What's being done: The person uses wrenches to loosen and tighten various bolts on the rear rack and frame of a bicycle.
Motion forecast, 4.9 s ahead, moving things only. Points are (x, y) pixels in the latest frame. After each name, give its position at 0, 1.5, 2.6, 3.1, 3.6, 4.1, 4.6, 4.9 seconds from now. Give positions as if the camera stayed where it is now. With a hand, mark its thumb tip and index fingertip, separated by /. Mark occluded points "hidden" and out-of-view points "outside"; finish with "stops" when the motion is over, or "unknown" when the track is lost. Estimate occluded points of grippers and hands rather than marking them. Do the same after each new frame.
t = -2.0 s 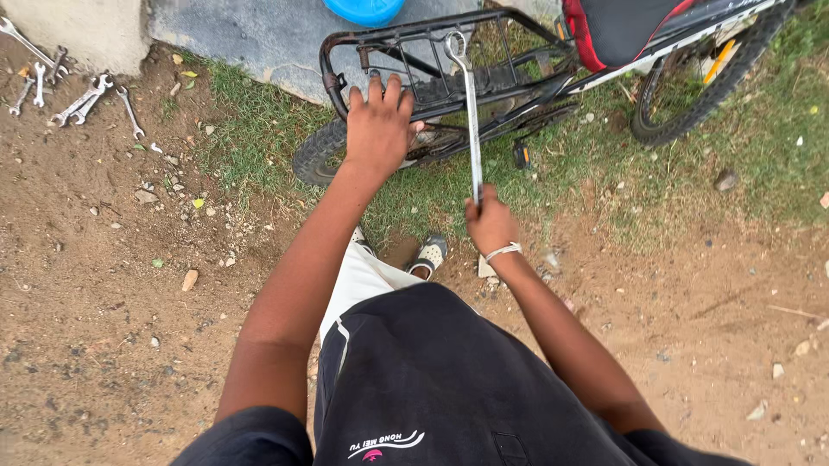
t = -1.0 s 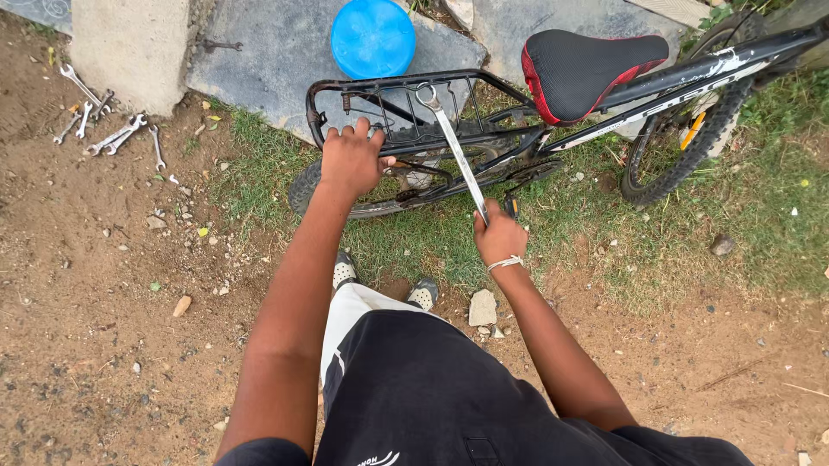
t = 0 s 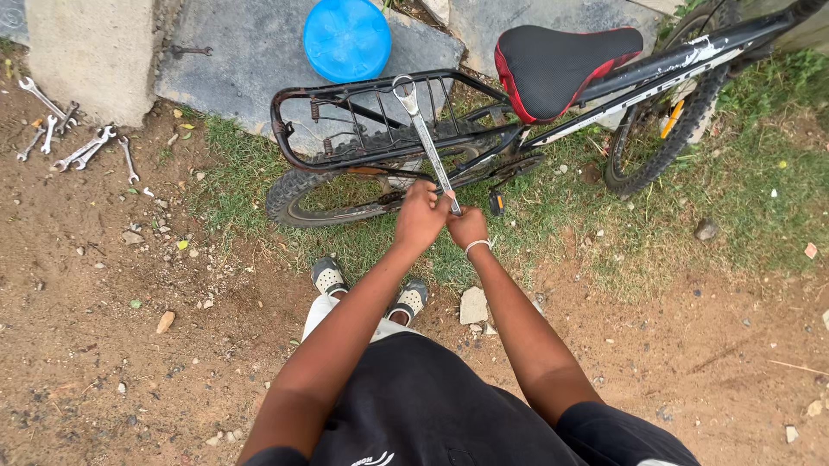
large silver ring wrench: (431, 151) (446, 170) (446, 150) (443, 164) (513, 195) (411, 148) (409, 140) (395, 139)
left hand: (450, 193)/(431, 191) (460, 113)/(465, 78) (426, 61)/(407, 85) (415, 66)/(400, 93) (398, 61)/(389, 92) (401, 60)/(389, 89) (396, 70)/(387, 93) (384, 92)/(389, 85)
right hand: (446, 210)/(450, 220) (449, 203)/(458, 208) (452, 199)/(459, 206) (447, 225)/(452, 234) (499, 259)/(508, 277) (413, 207)/(428, 214) (413, 191)/(427, 197) (412, 195)/(421, 196)

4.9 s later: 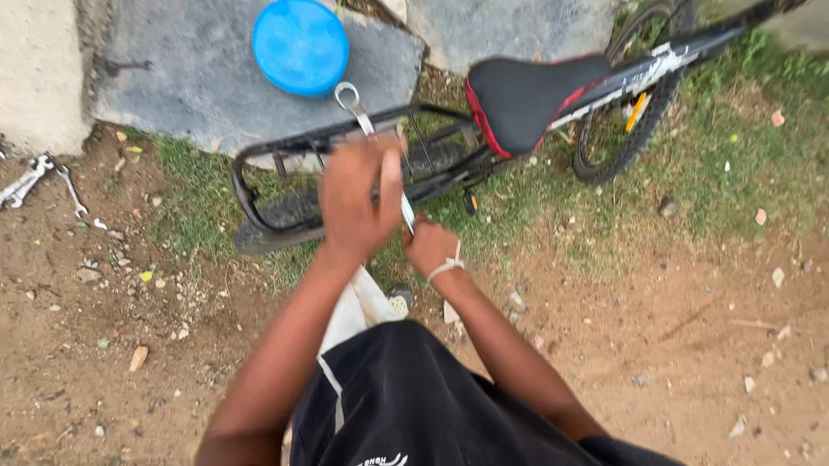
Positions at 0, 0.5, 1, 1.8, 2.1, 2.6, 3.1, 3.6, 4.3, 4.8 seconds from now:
large silver ring wrench: (386, 171) (335, 201) (283, 188) (261, 177) (260, 171) (262, 172) (231, 150) (254, 151) (290, 153) (275, 142)
left hand: (388, 165)/(393, 156) (318, 144)/(291, 154) (254, 172)/(230, 153) (261, 92)/(253, 106) (270, 89)/(258, 103) (274, 90)/(261, 103) (235, 47)/(227, 60) (209, 199)/(186, 145) (256, 182)/(221, 119) (237, 163)/(196, 95)
right hand: (408, 230)/(418, 229) (362, 260)/(379, 265) (302, 223)/(340, 251) (308, 196)/(302, 240) (297, 205)/(295, 243) (301, 207)/(296, 245) (262, 204)/(270, 232) (275, 202)/(296, 232) (303, 218)/(323, 223) (296, 218)/(315, 218)

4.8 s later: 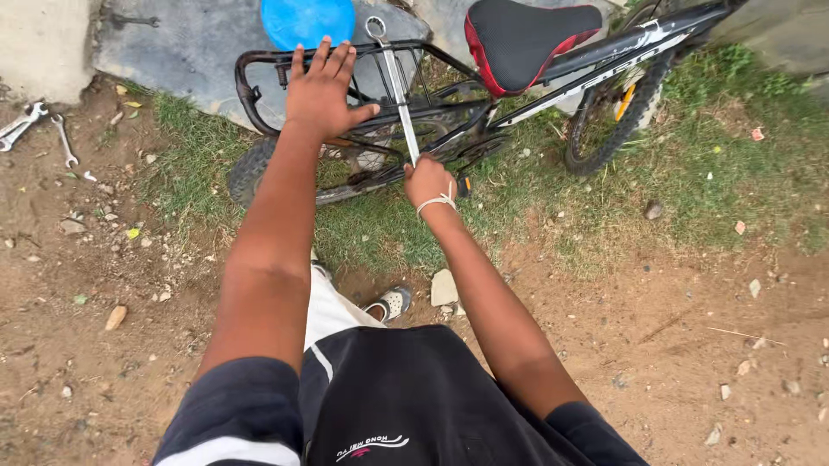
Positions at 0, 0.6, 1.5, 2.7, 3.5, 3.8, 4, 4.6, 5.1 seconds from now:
large silver ring wrench: (399, 100) (403, 100) (471, 169) (504, 56) (412, 176) (415, 133) (493, 70) (405, 101) (381, 105)
left hand: (374, 112)/(348, 50) (377, 104)/(358, 57) (377, 101)/(363, 92) (342, 46)/(321, 12) (300, 33)/(284, 21) (279, 53)/(270, 30) (267, 48)/(249, 31) (261, 51)/(268, 56) (254, 45)/(237, 33)
right hand: (407, 170)/(421, 172) (413, 171)/(427, 172) (456, 232)/(462, 242) (462, 162)/(461, 184) (418, 245)/(422, 253) (425, 214)/(436, 195) (439, 186)/(457, 164) (385, 198)/(396, 191) (365, 203)/(374, 198)

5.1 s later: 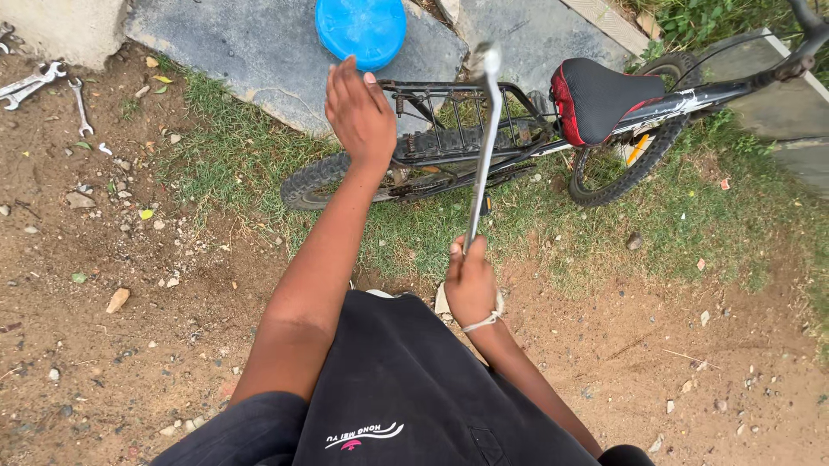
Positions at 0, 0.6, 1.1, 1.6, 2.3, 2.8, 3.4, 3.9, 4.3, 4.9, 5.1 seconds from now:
large silver ring wrench: (484, 160) (471, 176) (429, 186) (508, 145) (512, 165) (519, 158) (450, 188) (441, 169) (423, 170) (491, 167) (593, 139)
left hand: (370, 76)/(352, 58) (373, 83)/(364, 45) (364, 78)/(349, 49) (357, 75)/(338, 48) (357, 79)/(340, 50) (358, 77)/(344, 54) (359, 70)/(343, 47) (388, 150)/(361, 123) (444, 236)/(463, 194) (445, 249)/(442, 222) (518, 235)/(509, 189)
right hand: (452, 248)/(458, 243) (455, 241)/(455, 242) (441, 254)/(442, 250) (485, 228)/(483, 229) (447, 236)/(447, 234) (464, 234)/(465, 234) (449, 260)/(453, 262) (446, 257)/(452, 254) (440, 246)/(452, 240) (476, 227)/(476, 221) (514, 222)/(521, 205)

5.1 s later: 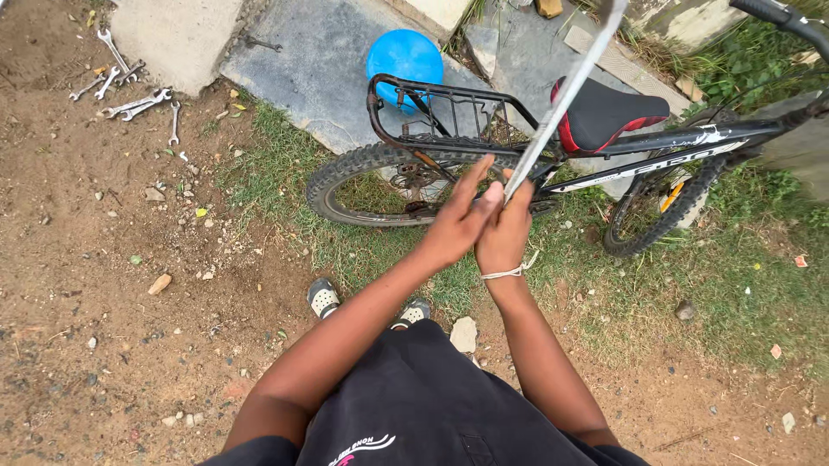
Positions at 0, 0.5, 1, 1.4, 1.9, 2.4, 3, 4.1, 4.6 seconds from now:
large silver ring wrench: (560, 110) (493, 117) (463, 172) (452, 144) (493, 124) (486, 128) (424, 160) (426, 136) (433, 148)
left hand: (490, 196)/(484, 156) (492, 203)/(502, 178) (452, 202)/(461, 178) (454, 194)/(457, 183) (476, 185)/(481, 165) (468, 185)/(459, 181) (446, 173)/(443, 172) (445, 166)/(438, 151) (449, 176)/(452, 162)
right hand: (492, 191)/(503, 179) (455, 212)/(453, 207) (448, 225)/(453, 224) (426, 226)/(426, 214) (442, 229)/(467, 196) (435, 225)/(450, 199) (426, 210)/(432, 205) (425, 213)/(433, 206) (430, 220)/(440, 213)

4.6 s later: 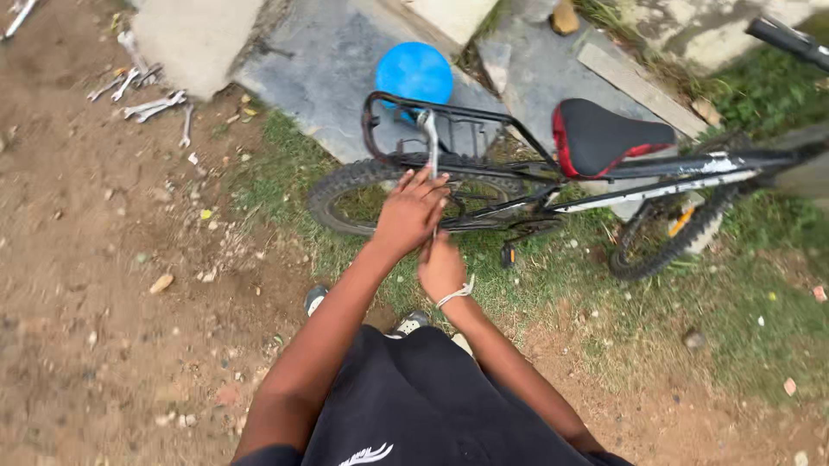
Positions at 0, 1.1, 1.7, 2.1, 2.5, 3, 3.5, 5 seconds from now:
large silver ring wrench: (433, 179) (466, 176) (448, 156) (447, 222) (478, 172) (426, 207) (432, 209) (445, 172)
left hand: (443, 208)/(447, 194) (457, 221)/(462, 192) (440, 203)/(447, 188) (446, 230)/(440, 213) (479, 200)/(482, 174) (430, 219)/(437, 214) (441, 227)/(435, 220) (446, 204)/(454, 213)
right hand: (427, 250)/(438, 244) (444, 266)/(464, 239) (424, 250)/(444, 218) (437, 280)/(446, 250) (461, 273)/(484, 246) (445, 280)/(434, 271) (428, 283)/(436, 280) (436, 260)/(442, 240)

